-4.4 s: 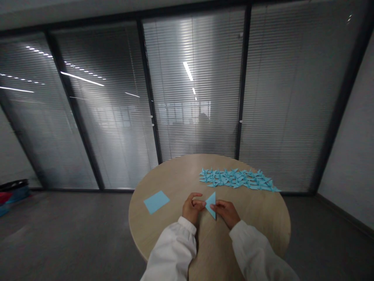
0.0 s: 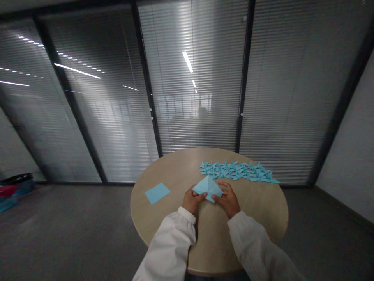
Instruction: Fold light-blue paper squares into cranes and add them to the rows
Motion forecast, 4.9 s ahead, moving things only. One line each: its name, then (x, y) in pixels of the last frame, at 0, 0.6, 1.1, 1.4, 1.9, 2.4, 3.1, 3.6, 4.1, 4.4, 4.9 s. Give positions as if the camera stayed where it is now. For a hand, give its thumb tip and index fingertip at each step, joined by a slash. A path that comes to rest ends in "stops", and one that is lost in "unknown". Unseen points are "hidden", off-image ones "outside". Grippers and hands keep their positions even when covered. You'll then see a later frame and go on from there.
left hand: (207, 194)/(204, 189) (207, 192)/(204, 186) (208, 193)/(205, 188) (206, 191)/(205, 188) (201, 188)/(201, 187) (199, 186)/(200, 187) unknown
right hand: (213, 196)/(219, 184) (212, 198)/(212, 193) stops

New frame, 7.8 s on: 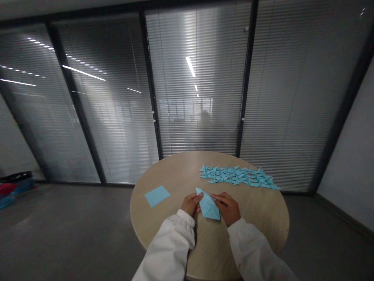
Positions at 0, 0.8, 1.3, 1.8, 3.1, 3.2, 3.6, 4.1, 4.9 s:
partly folded light-blue origami paper: (209, 205) (204, 206) (205, 207) (206, 208) (206, 212) stops
left hand: (204, 194)/(205, 201) (204, 194)/(203, 192) (207, 196)/(205, 192) (209, 199)/(206, 191) (208, 196)/(207, 194) (208, 195)/(207, 195) (207, 195)/(206, 197) (203, 191)/(206, 197) (209, 198)/(207, 204)
right hand: (216, 200)/(211, 195) (214, 206)/(206, 199) (210, 203)/(209, 207) (209, 204)/(210, 208) (207, 213)/(208, 216) stops

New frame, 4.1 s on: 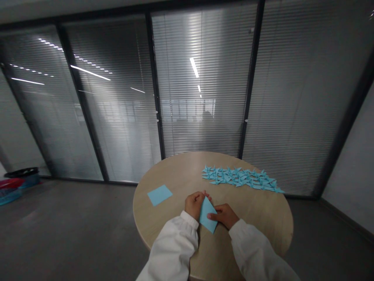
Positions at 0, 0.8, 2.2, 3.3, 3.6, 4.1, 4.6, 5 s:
partly folded light-blue origami paper: (209, 215) (209, 214) (208, 215) (206, 206) (206, 205) (213, 201) stops
left hand: (205, 192)/(209, 198) (212, 198)/(210, 204) (212, 200)/(209, 207) (206, 193)/(203, 199) (207, 195)/(204, 199) (211, 203)/(201, 182) (209, 196)/(206, 192) (212, 202)/(209, 194)
right hand: (208, 217)/(209, 219) (209, 216)/(209, 218) (212, 206)/(214, 214) (215, 203)/(215, 210) (215, 202)/(216, 208) (221, 197)/(219, 201) (221, 195)/(218, 197) (221, 197)/(219, 195)

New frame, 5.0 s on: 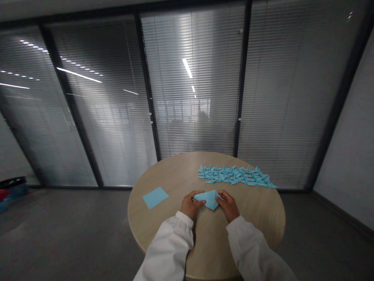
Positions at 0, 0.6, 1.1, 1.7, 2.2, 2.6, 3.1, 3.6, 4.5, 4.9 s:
partly folded light-blue origami paper: (209, 199) (213, 204) (206, 196) (202, 192) (198, 193) (202, 193) (200, 192) (205, 193) (208, 193) (209, 194)
left hand: (207, 202)/(204, 194) (207, 199)/(206, 203) (202, 195)/(203, 201) (201, 197)/(200, 197) (201, 196)/(201, 195) (202, 195)/(203, 196) (198, 193)/(200, 193) (202, 193)/(205, 193) (208, 201)/(205, 196) (206, 199)/(205, 193)
right hand: (216, 196)/(215, 194) (214, 197)/(215, 198) (211, 201)/(211, 189) (207, 210)/(200, 207) (205, 209)/(199, 207) (203, 211)/(198, 208) (205, 207)/(202, 206) (211, 201)/(213, 201) (212, 202)/(215, 189) (211, 201)/(213, 197)

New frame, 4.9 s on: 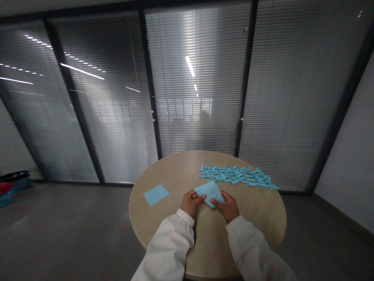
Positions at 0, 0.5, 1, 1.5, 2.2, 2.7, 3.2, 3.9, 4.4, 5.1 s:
left hand: (207, 197)/(206, 192) (204, 193)/(203, 192) (199, 189)/(200, 190) (197, 188)/(198, 190) (197, 188)/(198, 191) (204, 194)/(203, 197) (207, 196)/(204, 202) (211, 199)/(209, 207) (213, 200)/(211, 210) (213, 203)/(214, 212)

